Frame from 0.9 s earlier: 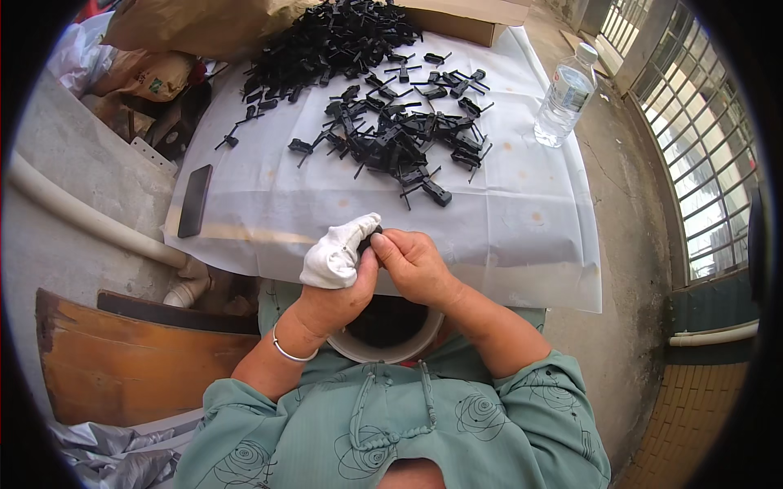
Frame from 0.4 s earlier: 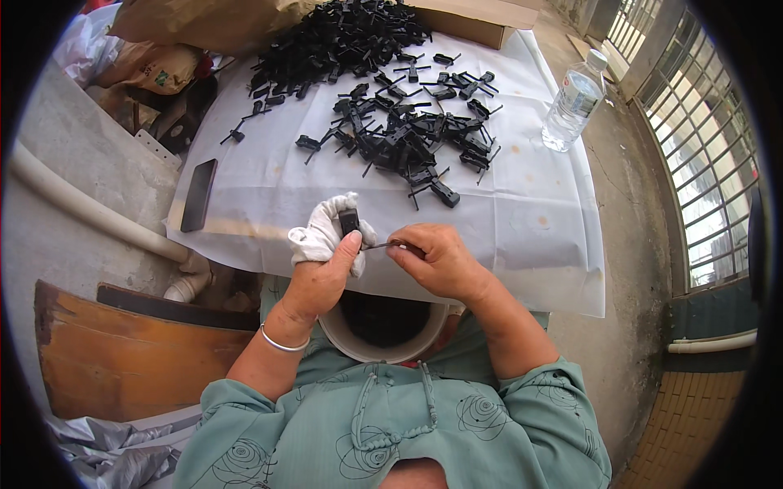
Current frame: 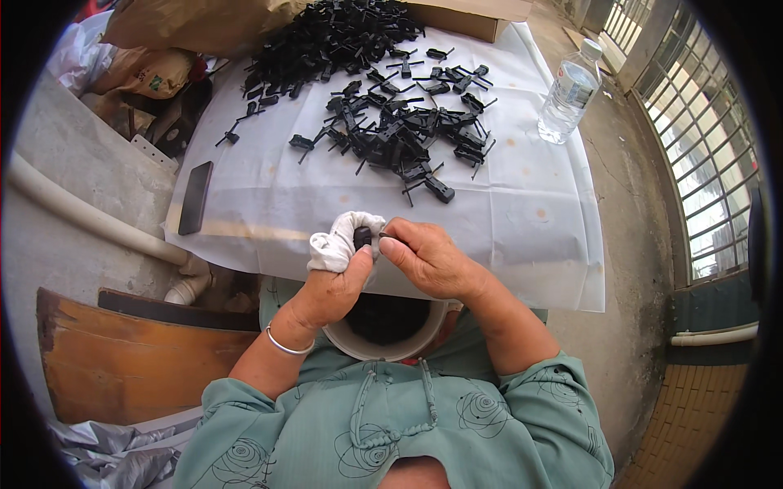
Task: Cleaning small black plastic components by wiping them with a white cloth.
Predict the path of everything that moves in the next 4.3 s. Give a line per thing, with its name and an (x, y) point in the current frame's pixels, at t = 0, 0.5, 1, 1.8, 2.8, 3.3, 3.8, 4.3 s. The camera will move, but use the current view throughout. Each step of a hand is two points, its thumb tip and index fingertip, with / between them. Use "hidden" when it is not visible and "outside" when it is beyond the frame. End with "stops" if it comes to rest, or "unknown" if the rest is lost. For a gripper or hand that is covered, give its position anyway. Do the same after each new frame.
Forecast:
white cloth: (335, 244) (340, 253) (346, 238) (341, 253) (345, 250) (340, 245) (332, 265) (328, 246)
small black plastic component: (362, 237) (375, 259) hidden hidden hidden hidden hidden hidden
small black plastic component: (439, 189) (437, 189) (381, 240) (374, 237) (372, 245) (366, 238) (356, 253) hidden
small black plastic component: (416, 174) (416, 174) (416, 174) (416, 174) (416, 174) (416, 174) (416, 174) (411, 192)
left hand: (369, 252)/(378, 226) (378, 260)/(381, 230) (369, 231)/(382, 224) (375, 247)/(374, 221) (372, 256)/(385, 224) (374, 251)/(379, 227) (361, 267)/(367, 242) (355, 243)/(368, 233)
right hand: (380, 245)/(391, 252) (416, 210)/(427, 213) (402, 243)/(389, 223) (380, 238)/(384, 251) (384, 251)/(387, 240) (381, 246)/(391, 258) (364, 256)/(374, 271) (406, 218)/(419, 216)

